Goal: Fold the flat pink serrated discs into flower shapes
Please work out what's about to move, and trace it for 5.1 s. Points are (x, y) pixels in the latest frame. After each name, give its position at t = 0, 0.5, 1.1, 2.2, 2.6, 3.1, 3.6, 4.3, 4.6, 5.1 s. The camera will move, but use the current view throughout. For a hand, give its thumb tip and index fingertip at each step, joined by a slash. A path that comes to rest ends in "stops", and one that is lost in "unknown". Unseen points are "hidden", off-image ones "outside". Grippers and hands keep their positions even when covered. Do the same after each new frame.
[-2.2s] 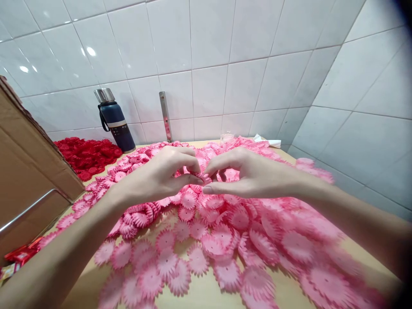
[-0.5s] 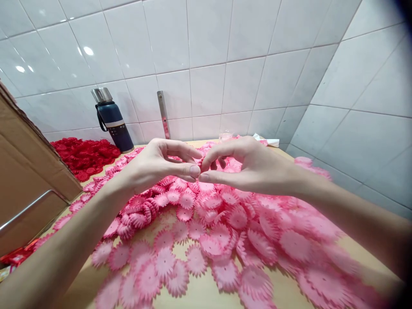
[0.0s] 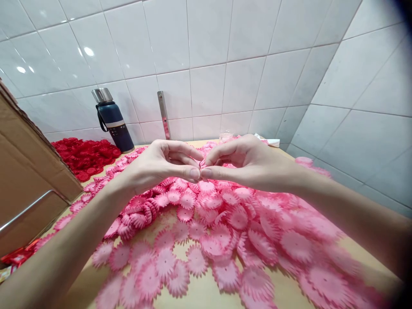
pink serrated disc: (202, 166) (204, 167) (206, 164) (220, 166) hidden hidden hidden hidden hidden hidden
small stack of pink serrated discs: hidden hidden hidden hidden hidden (193, 197) (199, 179) (208, 165) stops
left hand: (203, 174)/(204, 162) (204, 172)/(201, 161) (209, 177)/(201, 165) (185, 187)/(190, 181) (193, 213)/(196, 208) (192, 206)/(188, 211) (195, 181)/(203, 187) (212, 177)/(210, 170) (210, 173)/(208, 162) (209, 171)/(202, 170)
right hand: (203, 179)/(203, 180) (209, 175)/(210, 179) (205, 179)/(214, 180) (226, 175)/(243, 174) (214, 197)/(227, 203) (219, 189)/(225, 192) (215, 200)/(211, 195) (205, 177)/(220, 184) (207, 175)/(211, 181) (210, 177)/(212, 183)

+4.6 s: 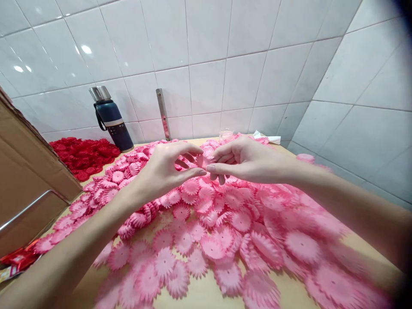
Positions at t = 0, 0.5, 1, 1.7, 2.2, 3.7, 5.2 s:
left hand: (209, 171)/(207, 160) (209, 169)/(201, 168) (208, 176)/(202, 179) stops
right hand: (207, 173)/(211, 180) (209, 176)/(212, 182) (211, 178)/(213, 187) (211, 179)/(210, 186) (210, 177)/(207, 185) (217, 174)/(217, 185) (213, 173)/(207, 180)

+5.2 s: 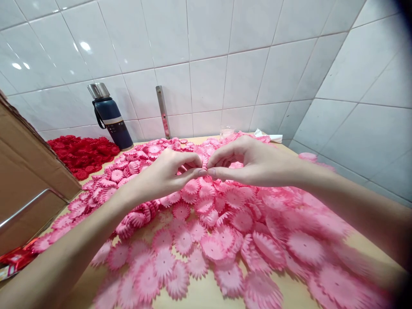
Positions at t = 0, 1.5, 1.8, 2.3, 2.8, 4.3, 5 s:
left hand: (209, 174)/(201, 179) (207, 172)/(200, 179) (207, 171)/(200, 178) (205, 171)/(203, 176) (203, 170)/(203, 178) (204, 173)/(204, 178) (196, 162)/(195, 169)
right hand: (214, 172)/(208, 179) (214, 172)/(206, 177) (214, 172)/(207, 178) (212, 173)/(206, 179) (210, 175)/(208, 181) (215, 172)/(212, 181) (221, 174)/(233, 184)

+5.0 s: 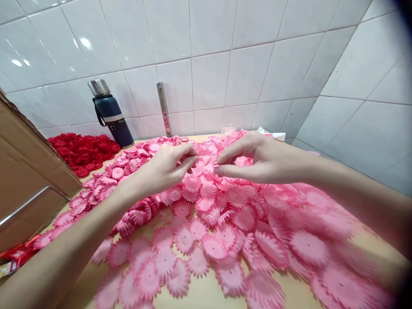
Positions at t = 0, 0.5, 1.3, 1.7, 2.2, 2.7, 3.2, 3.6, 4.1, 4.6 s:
small stack of pink serrated discs: (213, 166) (223, 194) (210, 163) (212, 171) hidden hidden hidden hidden hidden hidden
left hand: (198, 160)/(196, 167) (190, 150)/(190, 159) (210, 168)/(210, 178) (206, 176)/(206, 185) (184, 187)/(188, 191) (203, 187)/(203, 184) (197, 173)/(196, 163) (188, 200)/(188, 186) (177, 169)/(175, 176) (187, 194)/(191, 191)
right hand: (223, 172)/(235, 183) (235, 195)/(238, 200) (215, 173)/(216, 180) (229, 182)/(233, 188) (220, 198)/(213, 200) (210, 179)/(216, 187) (219, 192)/(219, 202) (219, 182)/(220, 184) (208, 167)/(215, 175) unknown

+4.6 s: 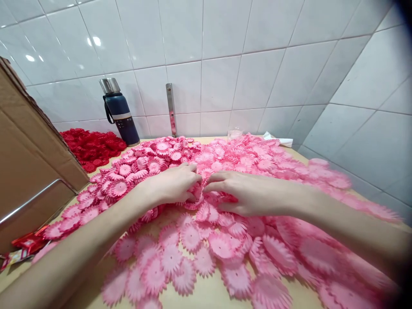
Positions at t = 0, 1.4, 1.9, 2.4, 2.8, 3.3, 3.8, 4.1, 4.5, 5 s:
thick stack of pink serrated discs: hidden hidden (203, 184) (207, 161) (215, 151) (215, 155) (216, 154) (215, 157) (218, 157) (217, 168)
left hand: (194, 195)/(197, 192) (203, 152)/(189, 171) (206, 194)/(205, 190) (207, 160)/(213, 160) (220, 158)/(220, 155) (210, 158)/(211, 158) (215, 167)/(218, 147) (216, 166)/(220, 160) (220, 166)/(223, 167) (226, 176)/(226, 182)

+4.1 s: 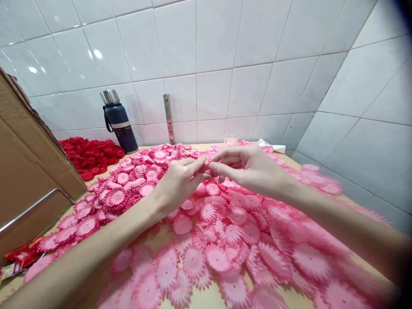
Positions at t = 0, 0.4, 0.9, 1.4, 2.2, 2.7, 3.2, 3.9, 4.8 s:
thick stack of pink serrated discs: (209, 165) (212, 166) (212, 176) (212, 177) (216, 180) (212, 175) (215, 181) (216, 177) (214, 177)
left hand: (210, 174)/(214, 168) (214, 174)/(217, 175) (221, 183)/(221, 189) (216, 183)/(220, 191) (223, 187)/(230, 176) (215, 182)/(215, 171) (217, 190)/(218, 171) (218, 185)/(218, 171) (205, 177)/(206, 185)
right hand: (209, 168)/(208, 172) (213, 160)/(212, 172) (215, 163)/(216, 182) (214, 172)/(215, 185) (220, 180)/(219, 184) (221, 179)/(224, 183) (218, 184)/(219, 186) (219, 183)/(224, 188) (221, 179)/(227, 182)

